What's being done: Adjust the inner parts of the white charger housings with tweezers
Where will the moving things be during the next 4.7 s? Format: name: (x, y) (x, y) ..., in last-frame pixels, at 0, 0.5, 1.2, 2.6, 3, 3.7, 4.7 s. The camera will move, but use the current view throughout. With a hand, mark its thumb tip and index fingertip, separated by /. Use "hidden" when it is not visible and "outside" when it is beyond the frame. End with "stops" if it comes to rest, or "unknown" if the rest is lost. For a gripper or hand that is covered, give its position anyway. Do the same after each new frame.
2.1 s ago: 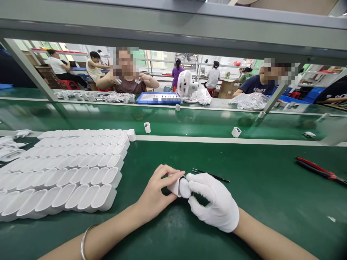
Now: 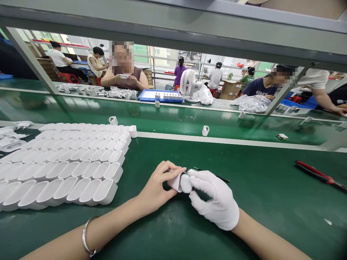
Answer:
white charger housing: (176, 181) (176, 182) (187, 178) (179, 174) stops
black tweezers: (213, 175) (213, 175) (213, 175) (192, 177) (188, 175) (188, 175) (191, 175)
circuit board with white cover: (186, 183) (185, 184) (188, 182) (180, 176) (181, 177) stops
left hand: (177, 185)/(190, 170) (178, 185)/(191, 170) (190, 194)/(190, 169) (182, 181)/(184, 171) stops
right hand: (196, 188)/(188, 181) (192, 188)/(183, 186) (183, 185)/(186, 175) (205, 176)/(194, 175) (209, 178)/(191, 171) (206, 179)/(195, 174) (208, 180)/(199, 176)

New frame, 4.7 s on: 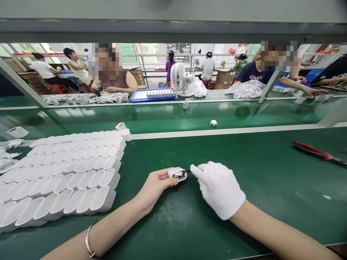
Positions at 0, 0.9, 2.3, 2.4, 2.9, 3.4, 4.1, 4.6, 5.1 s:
white charger housing: (177, 174) (180, 173) (181, 201) (182, 191) (173, 145) (158, 118) stops
white charger housing: (126, 135) (126, 135) (126, 135) (126, 135) (126, 135) (126, 135) (136, 141) (171, 171) (171, 175)
black tweezers: (188, 171) (183, 172) (209, 162) stops
circuit board with white cover: (179, 176) (179, 176) (188, 197) (189, 200) hidden hidden hidden hidden hidden
circuit board with white cover: (213, 123) (213, 123) (213, 123) (213, 123) (213, 123) (155, 125) (129, 144) (182, 178) (175, 172)
left hand: (180, 180)/(182, 171) (180, 181)/(184, 172) (184, 211)/(187, 187) (187, 206)/(188, 184) (176, 175)/(177, 166) (172, 192)/(175, 189) (157, 179)/(161, 168) (172, 180)/(174, 162) (172, 179)/(176, 166)
right hand: (205, 174)/(196, 171) (198, 173)/(188, 171) (188, 205)/(190, 187) (187, 199)/(195, 195) (182, 147)/(183, 145) (157, 129)/(163, 122) (137, 149)/(132, 148) (189, 186)/(188, 182) (190, 179)/(181, 172)

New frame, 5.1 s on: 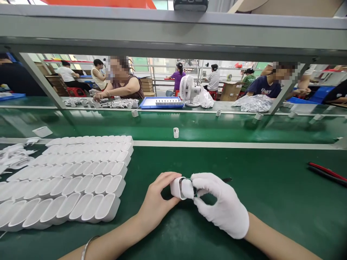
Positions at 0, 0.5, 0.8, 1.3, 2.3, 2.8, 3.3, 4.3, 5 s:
white charger housing: (178, 188) (177, 188) (178, 190) (187, 192) (178, 183) (180, 187) (182, 186) (194, 224) (200, 141)
black tweezers: (226, 181) (226, 181) (226, 181) (226, 181) (197, 177) (187, 185) (192, 179) (209, 177) (209, 177)
circuit board with white cover: (188, 188) (184, 190) (184, 191) (190, 196) (178, 185) (180, 188) (184, 187) hidden hidden
left hand: (179, 193)/(183, 179) (177, 192)/(184, 178) (180, 195)/(186, 180) (192, 207)/(189, 178) (183, 187)/(183, 179) (186, 194)/(186, 183) (185, 190)/(185, 182) (182, 226)/(189, 217) (154, 194)/(157, 187)
right hand: (199, 195)/(191, 187) (193, 196)/(186, 194) (193, 201)/(183, 189) (187, 197)/(185, 174) (201, 178)/(196, 178) (206, 185)/(188, 183) (207, 180)/(196, 176) (197, 219)/(193, 211) (203, 141)/(203, 141)

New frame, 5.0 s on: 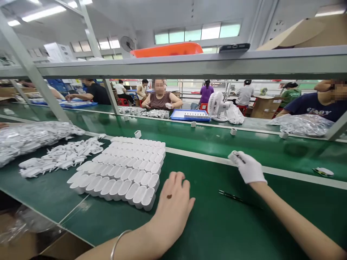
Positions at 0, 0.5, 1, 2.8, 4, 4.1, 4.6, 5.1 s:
white charger housing: (234, 157) (246, 151) stops
white charger housing: (149, 199) (178, 199) (204, 199) (209, 206) (218, 215) (219, 216) (211, 207) (211, 207)
black tweezers: (239, 199) (239, 199) (239, 199) (239, 199) (239, 199) (239, 199) (229, 195) (222, 202)
circuit board with white cover: (324, 171) (324, 171) (306, 166) (220, 198) (225, 209) (226, 210) (219, 200) (215, 200)
right hand: (233, 158)/(233, 158) (252, 162)/(253, 156) (285, 165)/(304, 164) (221, 221)/(218, 192) (217, 216)/(214, 224) (218, 217)/(216, 227) (234, 196)/(230, 196) (238, 206)/(226, 205)

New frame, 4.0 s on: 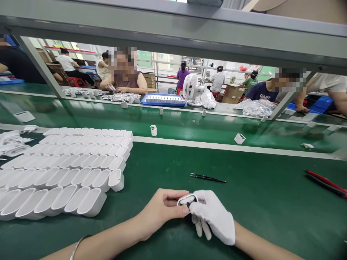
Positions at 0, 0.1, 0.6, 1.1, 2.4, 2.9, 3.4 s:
white charger housing: (187, 201) (187, 203) (181, 194) (181, 193) (182, 194) (181, 197) (189, 201)
black tweezers: (208, 178) (208, 178) (199, 177) (192, 187) (186, 189) (196, 182) (215, 183)
circuit board with white cover: (188, 204) (189, 205) (183, 193) (181, 193) (182, 194) (181, 197) (189, 212)
left hand: (190, 212)/(194, 194) (191, 215)/(195, 197) (181, 196)/(184, 189) (183, 205)/(187, 200) (181, 204)/(186, 204) (179, 200)/(188, 190) (191, 220)/(192, 193)
right hand: (185, 204)/(183, 211) (185, 206)/(185, 214) (204, 177)/(200, 178) (206, 188)/(195, 189) (201, 187)/(192, 191) (202, 185)/(198, 180) (192, 213)/(191, 190)

